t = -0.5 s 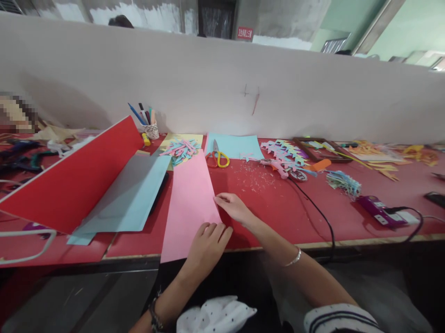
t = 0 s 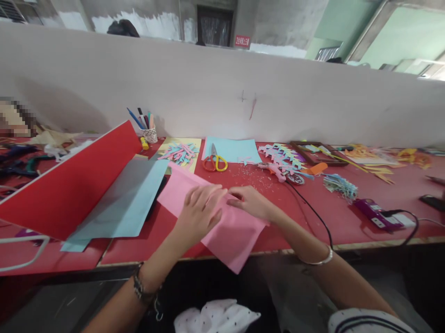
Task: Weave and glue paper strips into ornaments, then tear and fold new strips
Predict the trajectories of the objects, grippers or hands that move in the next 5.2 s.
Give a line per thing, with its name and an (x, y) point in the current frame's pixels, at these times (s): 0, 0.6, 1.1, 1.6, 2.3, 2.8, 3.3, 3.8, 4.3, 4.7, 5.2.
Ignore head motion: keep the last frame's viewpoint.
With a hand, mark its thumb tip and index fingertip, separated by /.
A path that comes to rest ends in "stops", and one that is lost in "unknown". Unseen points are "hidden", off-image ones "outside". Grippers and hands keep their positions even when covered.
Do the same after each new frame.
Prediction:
pink paper sheet: (217, 220) (225, 221) (239, 225) (218, 233) (212, 235) (217, 234) (234, 234) (229, 237) (228, 240) stops
left hand: (222, 208)/(226, 197) (211, 187)/(207, 196) (173, 188)/(176, 189) (213, 201)/(204, 214) (203, 206)/(196, 216) (196, 200)/(190, 210) (186, 214)/(187, 212) (197, 231)/(185, 212) stops
right hand: (227, 201)/(234, 204) (232, 191)/(237, 200) (248, 195)/(250, 205) (224, 203)/(226, 210) (233, 201)/(233, 200) (224, 203)/(229, 214) (241, 204)/(245, 210) (204, 212)/(207, 207) (185, 205)/(189, 209) stops

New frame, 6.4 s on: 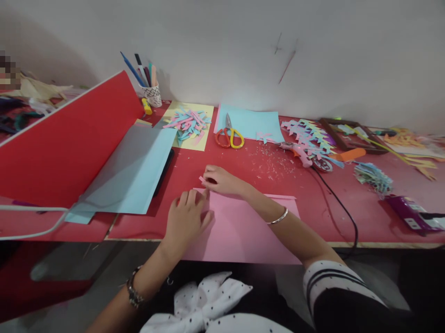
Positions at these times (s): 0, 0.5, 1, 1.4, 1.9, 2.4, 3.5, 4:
long pink paper strip: (240, 193) (241, 194) (242, 194) (240, 194) (237, 192) (238, 192) (239, 188) (244, 183)
left hand: (208, 209)/(205, 192) (209, 209)/(206, 190) (210, 209)/(211, 191) (215, 211)/(215, 191) (217, 211)/(220, 193) (224, 210)/(225, 191) (230, 211)/(230, 192) (232, 213)/(230, 192)
right hand: (201, 182)/(211, 187) (204, 182)/(213, 188) (211, 184)/(219, 190) (216, 187)/(225, 190) (221, 185)/(230, 188) (226, 185)/(231, 193) (235, 189)/(244, 193) (241, 185)/(248, 190)

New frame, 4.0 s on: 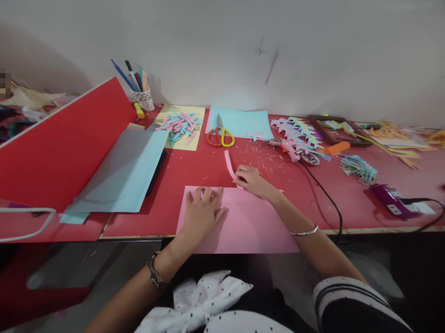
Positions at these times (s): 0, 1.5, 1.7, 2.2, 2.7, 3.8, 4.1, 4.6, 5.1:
pink paper sheet: (236, 220) (222, 223) (222, 223) (217, 224) (217, 225) (215, 225) (216, 225) (212, 226) (209, 227)
long pink paper strip: (234, 179) (231, 183) (231, 180) (234, 176) (235, 174) (239, 172) (230, 174) (229, 177) (229, 167)
left hand: (223, 207)/(221, 188) (208, 209)/(206, 191) (208, 209)/(206, 191) (205, 211)/(203, 192) (204, 210)/(202, 192) (202, 210)/(200, 192) (202, 210)/(200, 192) (199, 211)/(198, 193) (196, 213)/(195, 195)
right hand: (231, 181)/(239, 185) (231, 186)/(239, 192) (233, 184)/(240, 189) (235, 188)/(243, 192) (237, 185)/(245, 189) (246, 188)/(252, 190) (248, 187)/(253, 193) (251, 188)/(255, 192) (256, 174)/(258, 180)

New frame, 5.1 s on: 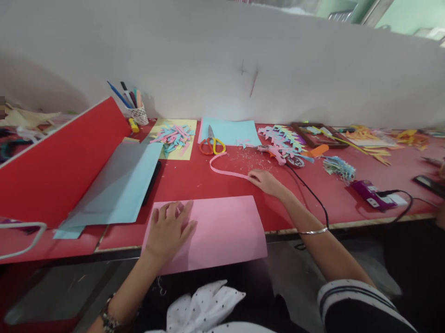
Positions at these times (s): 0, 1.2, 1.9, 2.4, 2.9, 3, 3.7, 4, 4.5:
pink paper sheet: (205, 232) (208, 233) (210, 233) (227, 180) (215, 193) (215, 195) (210, 193) stops
long pink paper strip: (220, 172) (198, 146) stops
left hand: (192, 219)/(190, 202) (189, 219)/(190, 202) (187, 216)/(187, 196) (228, 228)/(226, 201) (196, 221)/(209, 213) (194, 222)/(206, 216) (187, 217)/(189, 221) (189, 214)/(183, 221) (187, 214)/(179, 224)
right hand: (247, 178)/(249, 184) (217, 134)/(216, 141) (217, 212)/(206, 194) (242, 190)/(248, 178) (238, 210)/(245, 213) (231, 219)/(233, 216) (211, 215)/(214, 219) (206, 211)/(212, 212) (205, 208)/(214, 211)

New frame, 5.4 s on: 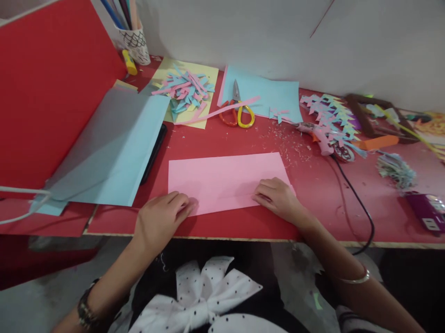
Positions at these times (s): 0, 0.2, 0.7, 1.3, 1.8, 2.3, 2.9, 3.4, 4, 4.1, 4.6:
pink paper sheet: (227, 183) (227, 183) (218, 183) (217, 183) (219, 183) (215, 182) (237, 186) (235, 185) stops
left hand: (193, 202)/(183, 210) (192, 202)/(185, 206) (243, 231)/(247, 205) (227, 242)/(233, 207) (190, 248)/(195, 210) (203, 205)/(204, 202) (203, 221)/(210, 214) (197, 205)/(190, 209) (194, 198)/(186, 206) (192, 199)/(186, 205) (181, 201)/(191, 198)
right hand: (252, 195)/(258, 201) (260, 193)/(265, 201) (250, 199)/(255, 204) (269, 196)/(273, 207) (269, 196)/(274, 206) (235, 208)/(233, 199) (229, 212)/(226, 212) (217, 203)/(221, 207) (219, 198)/(223, 204) stops

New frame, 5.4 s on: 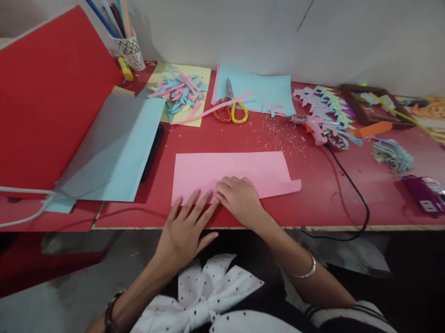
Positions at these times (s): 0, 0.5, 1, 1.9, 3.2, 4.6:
left hand: (218, 229)/(218, 200) (199, 230)/(196, 203) (202, 226)/(198, 201) (244, 236)/(246, 200) (257, 236)/(256, 199) (185, 239)/(186, 204)
right hand: (214, 192)/(218, 194) (224, 195)/(229, 195) (252, 188)/(255, 194) (262, 186)/(265, 194) (289, 186)/(289, 196) (292, 212)/(287, 196)

